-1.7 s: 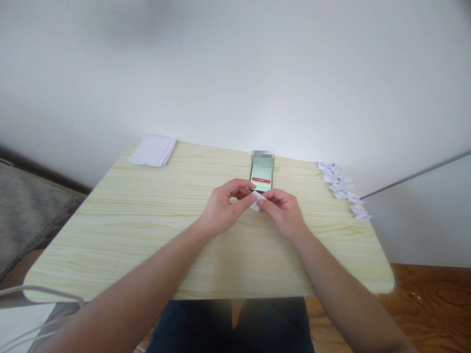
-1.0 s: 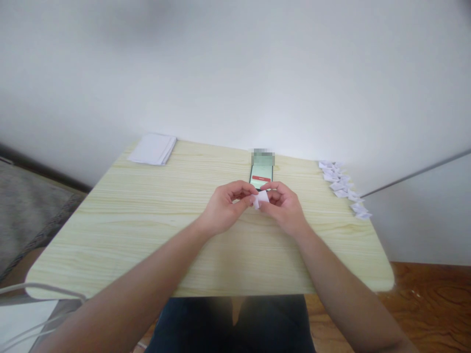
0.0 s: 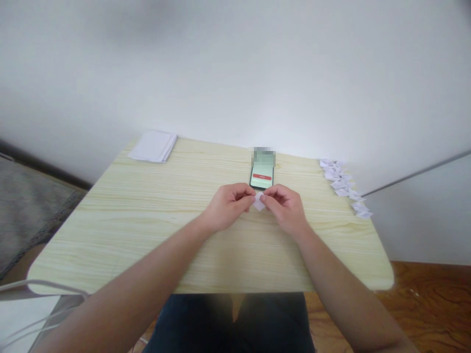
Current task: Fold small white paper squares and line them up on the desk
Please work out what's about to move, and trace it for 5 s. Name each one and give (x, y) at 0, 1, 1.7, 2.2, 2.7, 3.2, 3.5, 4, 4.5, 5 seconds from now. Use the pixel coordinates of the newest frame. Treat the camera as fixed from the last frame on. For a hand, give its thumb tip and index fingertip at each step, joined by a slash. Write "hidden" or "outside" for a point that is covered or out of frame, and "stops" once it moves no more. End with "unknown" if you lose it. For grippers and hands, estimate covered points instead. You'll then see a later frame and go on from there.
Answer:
left hand: (255, 198)/(256, 202) (260, 203)/(258, 204) (259, 201)/(258, 198) (258, 199)/(255, 201) (254, 193)/(251, 195) (255, 195)/(252, 187) (256, 196)/(251, 194) (254, 197)/(255, 197) (251, 198)/(253, 198) (249, 199)/(250, 203)
right hand: (261, 197)/(263, 199) (259, 199)/(263, 203) (262, 196)/(261, 200) (262, 195)/(262, 199) (261, 196)/(263, 194) (264, 196)/(269, 191) (263, 197)/(268, 195) (266, 199)/(266, 198) (268, 198)/(269, 196) (264, 195)/(264, 200)

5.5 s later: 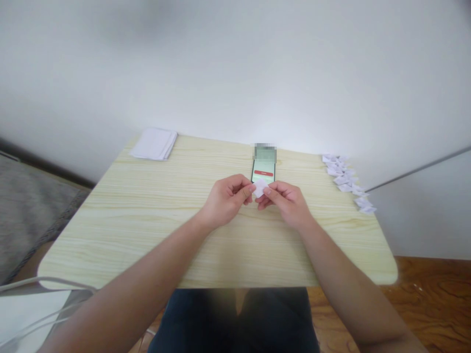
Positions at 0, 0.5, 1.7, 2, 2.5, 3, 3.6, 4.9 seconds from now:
left hand: (256, 187)/(253, 196) (257, 191)/(255, 190) (258, 190)/(253, 185) (256, 189)/(254, 197) (257, 190)/(255, 202) stops
right hand: (266, 190)/(261, 196) (264, 192)/(263, 187) (263, 192)/(269, 194) (262, 195)/(268, 197) stops

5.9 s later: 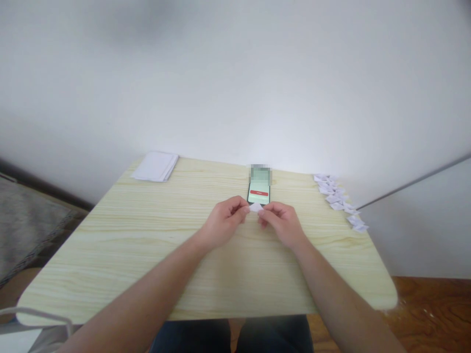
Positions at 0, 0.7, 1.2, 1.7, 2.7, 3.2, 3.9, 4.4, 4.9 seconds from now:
small white folded paper boat: (255, 208) (254, 207) (254, 217) (253, 217) (253, 216) (253, 217) (254, 218) (255, 218) (259, 213)
left hand: (250, 208)/(246, 217) (248, 208)/(245, 217) (253, 211)/(254, 208) (252, 213)/(252, 214) (251, 211)/(251, 213) (252, 212)/(251, 213) (253, 214)/(250, 214) (254, 214)/(252, 214) (257, 217)/(257, 210)
right hand: (259, 212)/(261, 218) (262, 209)/(264, 217) (261, 217)/(264, 223) (260, 211)/(259, 217) (257, 219)/(256, 217) (258, 220)/(256, 219) (257, 221)/(257, 220) (257, 218)/(258, 219) (260, 213)/(260, 201)

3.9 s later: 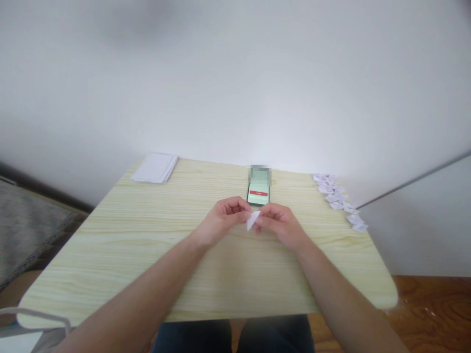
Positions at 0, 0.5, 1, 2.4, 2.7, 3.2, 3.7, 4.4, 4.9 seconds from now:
right hand: (257, 221)/(256, 221) (257, 218)/(258, 219) (259, 213)/(260, 201) (253, 216)/(254, 218) (254, 218)/(254, 217) (256, 221)/(255, 222) (258, 218)/(259, 218) (256, 217)/(255, 217) (258, 212)/(261, 208)

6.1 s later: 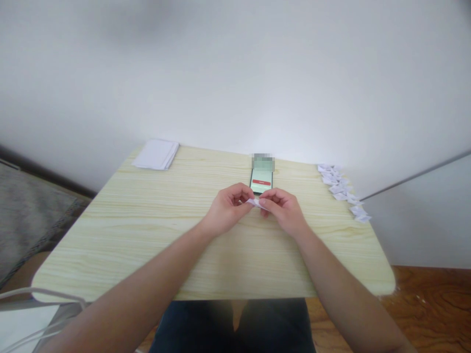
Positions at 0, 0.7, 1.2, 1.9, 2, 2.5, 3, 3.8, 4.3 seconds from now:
small white folded paper boat: (255, 202) (259, 202) (258, 202) (256, 199) (257, 200) (255, 199) (278, 201) (352, 202) (348, 209)
left hand: (256, 205)/(254, 201) (257, 201)/(255, 202) (256, 199)/(255, 203) (254, 199)/(252, 202) (254, 199)/(252, 199) (253, 194)/(249, 196) (251, 191)/(247, 197) (254, 195)/(249, 196) (232, 187)/(232, 186)
right hand: (261, 201)/(261, 201) (258, 203)/(260, 202) (258, 204)/(260, 204) (263, 199)/(263, 201) (264, 199)/(261, 195) (263, 200)/(262, 200) (289, 201)/(286, 201) (359, 202)/(356, 201) (277, 191)/(275, 190)

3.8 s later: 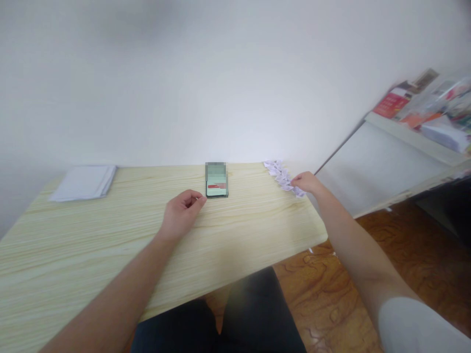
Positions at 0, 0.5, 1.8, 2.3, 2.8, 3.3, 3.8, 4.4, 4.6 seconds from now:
left hand: (206, 199)/(202, 202) (182, 198)/(183, 197) (82, 193)/(77, 194) (89, 191)/(80, 190) (93, 193)/(81, 194) (88, 191)/(84, 190) (105, 192)/(93, 194) (107, 193)/(89, 192) (111, 194)/(92, 193)
right hand: (293, 185)/(292, 184) (226, 191)/(226, 191) (184, 221)/(183, 222) (185, 220)/(182, 221) stops

